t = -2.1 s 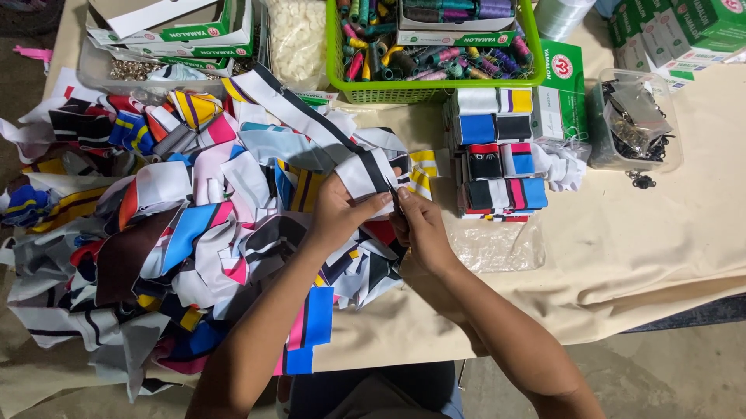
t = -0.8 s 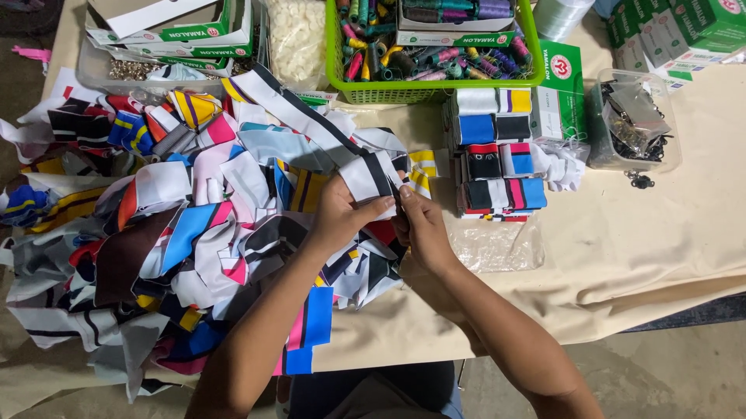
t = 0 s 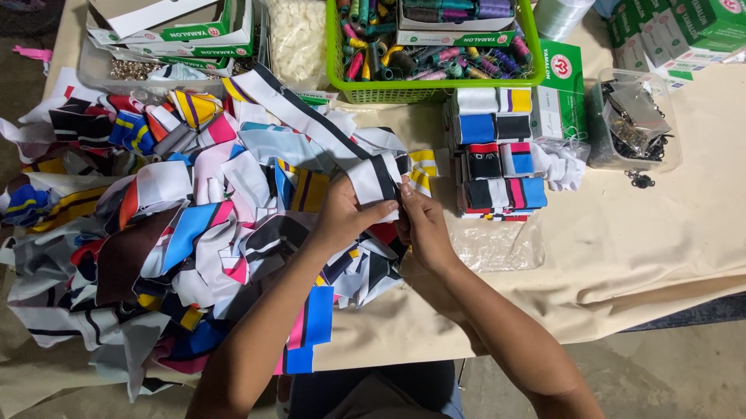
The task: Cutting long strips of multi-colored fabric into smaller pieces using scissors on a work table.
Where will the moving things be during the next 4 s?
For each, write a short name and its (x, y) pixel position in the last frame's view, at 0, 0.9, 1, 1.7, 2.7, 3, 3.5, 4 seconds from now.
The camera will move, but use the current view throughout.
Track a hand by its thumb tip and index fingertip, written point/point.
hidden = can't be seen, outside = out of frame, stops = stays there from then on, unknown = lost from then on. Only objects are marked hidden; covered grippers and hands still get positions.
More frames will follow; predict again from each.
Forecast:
white fabric strip with black stripe: (359, 166) (365, 169) (365, 171) (370, 173) (365, 178) (359, 171) (348, 169) (343, 164)
small thread snip scissors: (400, 194) (404, 192) (403, 192) (430, 185) (441, 182) (412, 187) (416, 182) (419, 183)
left hand: (397, 203)/(391, 176) (400, 208)/(396, 186) (402, 210)/(398, 187) (398, 223)/(391, 197) (379, 187)/(383, 218) (369, 161)/(369, 183) (395, 192)/(382, 180) (384, 191)/(380, 182)
right hand: (405, 185)/(400, 218) (411, 182)/(403, 215) (410, 182)/(401, 216) (412, 178)/(410, 173) (409, 194)/(420, 203) (392, 195)/(397, 205) (393, 189)/(392, 193) (394, 190)/(392, 194)

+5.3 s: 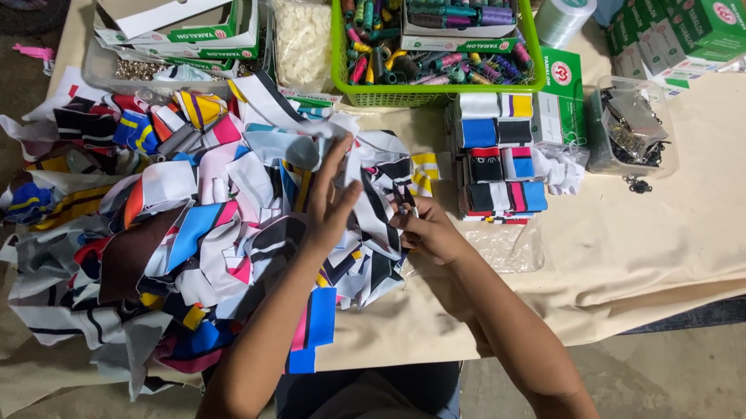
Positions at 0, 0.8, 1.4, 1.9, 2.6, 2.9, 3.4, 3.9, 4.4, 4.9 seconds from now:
white fabric strip with black stripe: (353, 175) (349, 174) (357, 178) (357, 177) (350, 174) (333, 166) (336, 167) (351, 173) stops
small thread snip scissors: (407, 205) (422, 186) (429, 181) (408, 196) (412, 196) (403, 189) (386, 198) stops
left hand: (360, 179)/(354, 137) (396, 202)/(392, 198) (409, 213)/(391, 219) (381, 185)/(374, 185) (360, 178)/(361, 176) (359, 179)/(352, 167) (376, 182)/(364, 164) (388, 199)/(372, 175) stops
right hand: (392, 223)/(393, 217) (400, 202)/(398, 198) (405, 190)/(404, 189) (387, 200)/(388, 199) (390, 197)/(390, 199) (417, 184)/(389, 189) (392, 192)/(385, 222) (396, 192)/(381, 216) (399, 190)/(389, 219) (397, 192)/(391, 220)

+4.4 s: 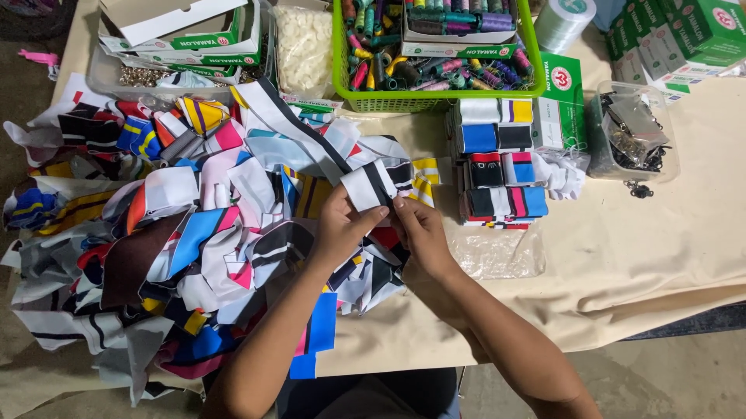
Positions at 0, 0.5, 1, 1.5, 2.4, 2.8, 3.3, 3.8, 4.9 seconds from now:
white fabric strip with black stripe: (357, 182) (355, 180) (355, 180) (355, 180) (356, 180) (340, 169) (342, 177) (389, 187) (385, 191)
small thread snip scissors: (392, 206) (391, 204) (392, 203) (391, 203) (394, 200) (422, 192) (405, 240) (426, 144) (418, 175)
left hand: (396, 209)/(378, 184) (391, 208)/(374, 181) (394, 209)/(378, 181) (395, 207)/(379, 180) (399, 211)/(385, 183) (380, 203)/(363, 172) (357, 137)/(352, 107) (367, 156)/(364, 178) (388, 168)/(395, 182)
right hand: (400, 195)/(390, 224) (398, 197)/(392, 225) (398, 196)/(392, 224) (399, 195)/(391, 223) (399, 195)/(389, 222) (418, 184)/(409, 191) (377, 264)/(392, 267) (401, 160)/(412, 177) (399, 176)/(405, 194)

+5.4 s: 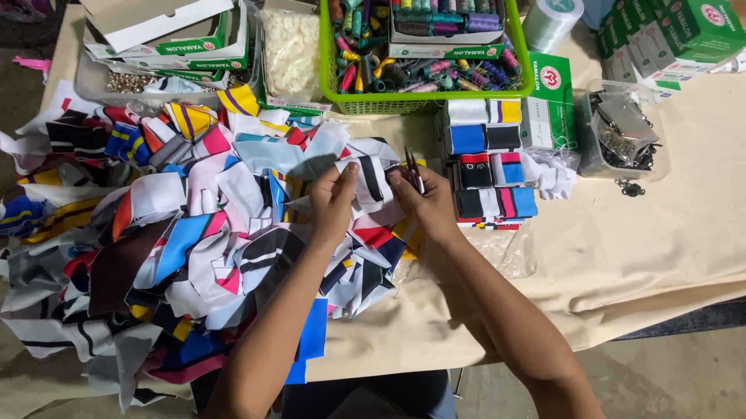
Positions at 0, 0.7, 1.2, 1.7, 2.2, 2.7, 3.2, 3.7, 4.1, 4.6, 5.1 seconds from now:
white fabric strip with black stripe: (368, 182) (372, 190) (364, 188) (373, 193) (363, 182) (369, 183) (362, 181) (391, 216) (348, 200) (358, 185) (356, 185)
small thread snip scissors: (414, 171) (405, 180) (404, 179) (403, 189) (396, 182) (417, 168) (398, 176) (426, 161) (403, 177) stops
left hand: (357, 166)/(366, 174) (354, 163)/(361, 171) (354, 166)/(355, 163) (360, 167)/(369, 186) (369, 176)/(369, 169) (368, 189)/(371, 178) (366, 182)/(365, 172) (385, 280)/(396, 268) (360, 161)/(354, 167) (370, 179)/(366, 179) (368, 177)/(362, 177)
right hand: (381, 173)/(386, 186) (381, 192)/(392, 204) (385, 185)/(393, 199) (379, 184)/(390, 200) (384, 192)/(378, 159) (398, 176)/(390, 162) (379, 188)/(375, 162) (405, 166)/(395, 147) (384, 180)/(391, 162) (374, 191)/(375, 187) (368, 196)/(376, 191)

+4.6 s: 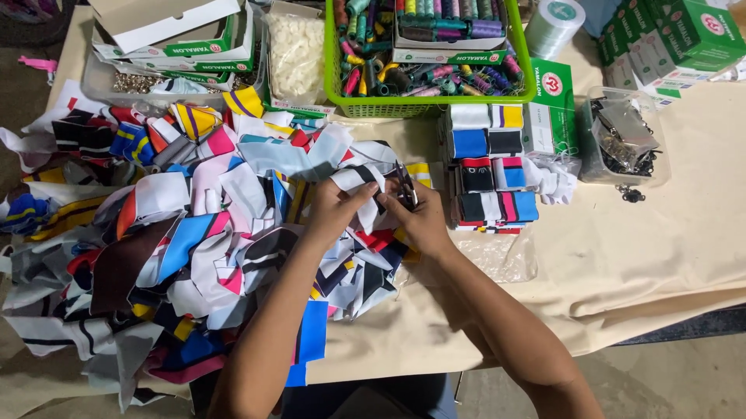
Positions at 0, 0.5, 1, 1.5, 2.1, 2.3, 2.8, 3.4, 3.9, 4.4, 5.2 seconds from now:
white fabric strip with black stripe: (362, 190) (360, 189) (360, 187) (363, 183) (397, 203) (390, 198) (389, 193) (376, 198) (377, 190) (374, 193) (380, 208)
small thread snip scissors: (406, 186) (410, 182) (411, 180) (408, 184) (431, 170) (429, 168) (427, 172) (415, 182) (413, 180) (409, 184) (420, 177)
left hand: (374, 184)/(370, 183) (372, 181)/(366, 182) (378, 185)/(373, 180) (382, 200)/(371, 179) (357, 159)/(362, 174) (367, 177)/(395, 215) (359, 175)/(386, 221) (367, 174)/(358, 208) (379, 172)/(364, 204) (370, 186)/(367, 209) (386, 176)/(401, 186)
right hand: (378, 195)/(379, 191) (372, 201)/(380, 196) (377, 195)/(380, 192) (385, 196)/(387, 194) (409, 189)/(408, 188) (408, 186)/(405, 186) (404, 187)/(407, 186) (390, 202)/(389, 204) (392, 205)/(396, 213) (394, 214)/(398, 216) (391, 198)/(389, 194)

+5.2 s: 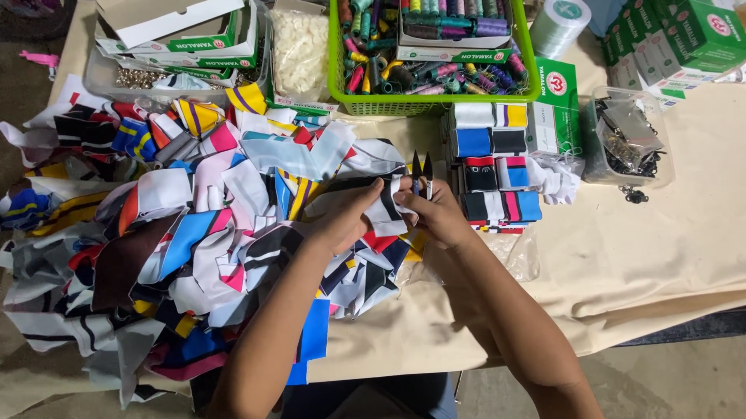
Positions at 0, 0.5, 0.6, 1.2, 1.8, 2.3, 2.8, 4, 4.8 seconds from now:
white fabric strip with black stripe: (382, 207) (366, 180) (364, 178) (386, 200) (367, 189) (351, 178) (342, 172) (355, 174) (367, 180)
small thread snip scissors: (422, 176) (423, 173) (422, 176) (427, 175) (414, 177) (394, 173) (384, 189) (385, 190) (391, 191)
left hand: (388, 175)/(403, 185) (356, 162)/(354, 153) (358, 163)/(356, 154) (391, 176)/(388, 201) (378, 175)/(372, 179) (363, 178)/(355, 165) (359, 171)/(348, 155) (376, 184)/(364, 168) (388, 190)/(375, 175)
right hand: (393, 197)/(391, 193) (395, 188)/(393, 181) (398, 180)/(395, 179) (396, 188)/(399, 186) (386, 189)/(388, 182) (406, 176)/(392, 170) (387, 185)/(387, 214) (389, 186)/(382, 213) (395, 185)/(391, 210)

